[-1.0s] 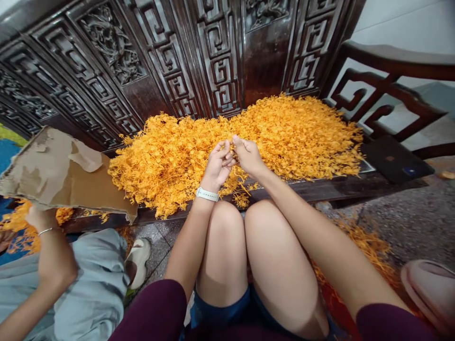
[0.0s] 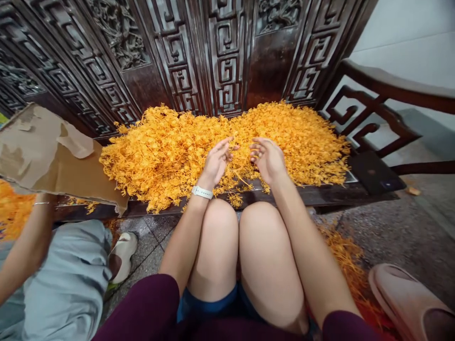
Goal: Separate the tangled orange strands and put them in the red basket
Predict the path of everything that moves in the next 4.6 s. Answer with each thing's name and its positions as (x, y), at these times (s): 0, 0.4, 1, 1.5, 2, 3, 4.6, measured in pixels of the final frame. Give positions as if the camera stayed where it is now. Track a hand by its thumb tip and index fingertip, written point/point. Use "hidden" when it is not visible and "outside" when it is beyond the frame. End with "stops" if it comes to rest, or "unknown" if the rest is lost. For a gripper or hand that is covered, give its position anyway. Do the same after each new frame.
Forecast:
branching orange strand: (233, 163) (235, 159) (236, 162) (236, 161) (239, 165) (240, 173) (219, 137)
left hand: (228, 144)/(233, 139) (244, 153)/(233, 139) (243, 152)/(242, 146) (249, 164)/(241, 142) (249, 157)/(242, 162) (256, 171)/(243, 175) (217, 110)/(219, 123)
right hand: (260, 136)/(256, 140) (252, 143)/(256, 146) (239, 148)/(238, 151) (239, 147)/(242, 158) (246, 142)/(246, 155) (245, 144)/(249, 162) (292, 139)/(281, 139)

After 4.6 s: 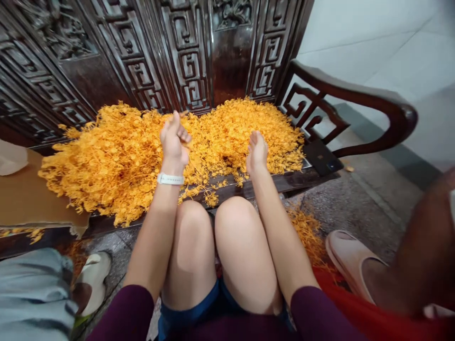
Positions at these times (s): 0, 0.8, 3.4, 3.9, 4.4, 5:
branching orange strand: (183, 133) (198, 96) (236, 118) (221, 103) (217, 100) (201, 95)
left hand: (177, 102)/(181, 116) (182, 78)/(198, 81) (248, 110)/(247, 122) (222, 109)/(225, 112) (222, 114)/(225, 113) (208, 104)/(208, 103)
right hand: (257, 131)/(248, 131) (203, 175)/(197, 167) unknown

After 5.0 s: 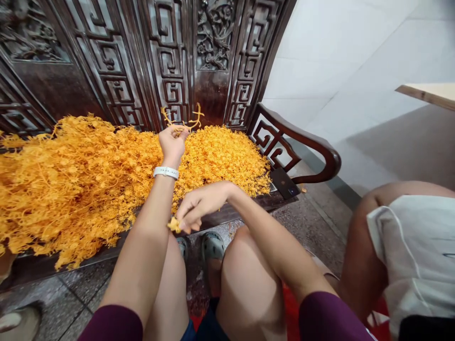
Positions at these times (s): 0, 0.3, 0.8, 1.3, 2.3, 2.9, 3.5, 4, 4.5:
branching orange strand: (182, 121) (166, 111) (167, 106) (188, 115) (240, 129) (232, 122) (194, 125) (185, 122) (183, 122)
left hand: (188, 130)/(187, 129) (175, 116)/(178, 116) (176, 110)/(185, 112) (193, 118)/(196, 122) (202, 165)/(201, 163) (203, 123)/(201, 130) (211, 133)/(211, 139) (202, 131)/(197, 118) (199, 133)/(202, 133)
right hand: (190, 232)/(196, 231) (212, 137)/(206, 146) (204, 144)/(203, 143) (202, 143)/(204, 147) (242, 129)/(240, 131) (232, 136)/(229, 139) (209, 147)/(210, 145) (216, 137)/(218, 137) (219, 132)/(218, 136)

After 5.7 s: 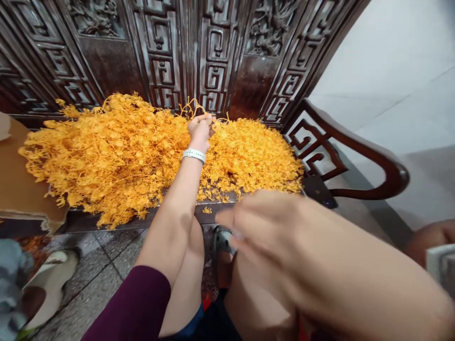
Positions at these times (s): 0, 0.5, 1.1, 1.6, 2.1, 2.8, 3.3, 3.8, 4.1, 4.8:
branching orange strand: (198, 112) (217, 111) (231, 108) (243, 129) (221, 120) (228, 121) (218, 115) (223, 116) (231, 119) (221, 114)
left hand: (211, 114)/(209, 115) (226, 113)/(224, 108) (238, 120)/(232, 118) (257, 136)/(246, 133) (230, 129)/(223, 128) (249, 135)/(241, 131) (225, 122)/(218, 121) (233, 122)/(225, 122) (240, 126)/(232, 124) (221, 122)/(214, 123)

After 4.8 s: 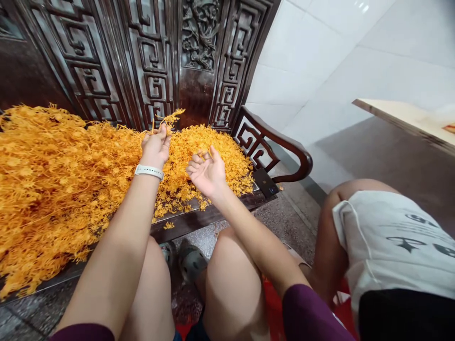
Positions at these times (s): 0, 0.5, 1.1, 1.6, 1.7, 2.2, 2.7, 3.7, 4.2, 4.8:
branching orange strand: (164, 121) (161, 124) (159, 119) (155, 121) (155, 123) (160, 125) (151, 124) (163, 119) (155, 121) (153, 126)
left hand: (166, 129)/(158, 131) (172, 130)/(163, 130) (163, 130)/(155, 128) (161, 126)/(151, 127) (162, 125)/(152, 126) (178, 129)/(168, 130) (156, 127)/(147, 129) (169, 128)/(160, 127) (176, 129)/(168, 125) (171, 129)/(163, 129)
right hand: (204, 144)/(202, 154) (204, 149)/(202, 151) (170, 205)/(172, 210) (208, 145)/(205, 152) (204, 150)/(206, 156) (190, 150)/(190, 155) (173, 211)/(166, 208) (169, 204)/(177, 201) (186, 157)/(193, 160) (169, 181)/(165, 189)

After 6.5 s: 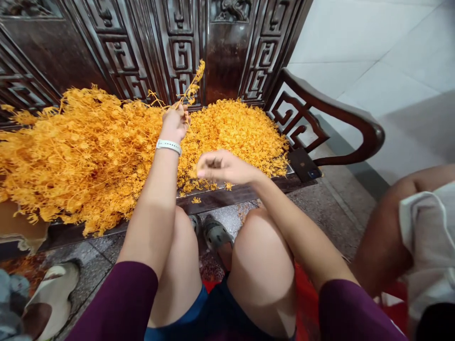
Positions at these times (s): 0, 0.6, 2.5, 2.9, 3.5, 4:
branching orange strand: (192, 98) (187, 96) hidden (196, 92) (182, 92) (209, 96)
right hand: (200, 175)/(204, 175) (228, 130)/(231, 126) (216, 131)/(222, 118) (230, 119)/(228, 125) (190, 220)/(186, 216) (233, 122)/(236, 123)

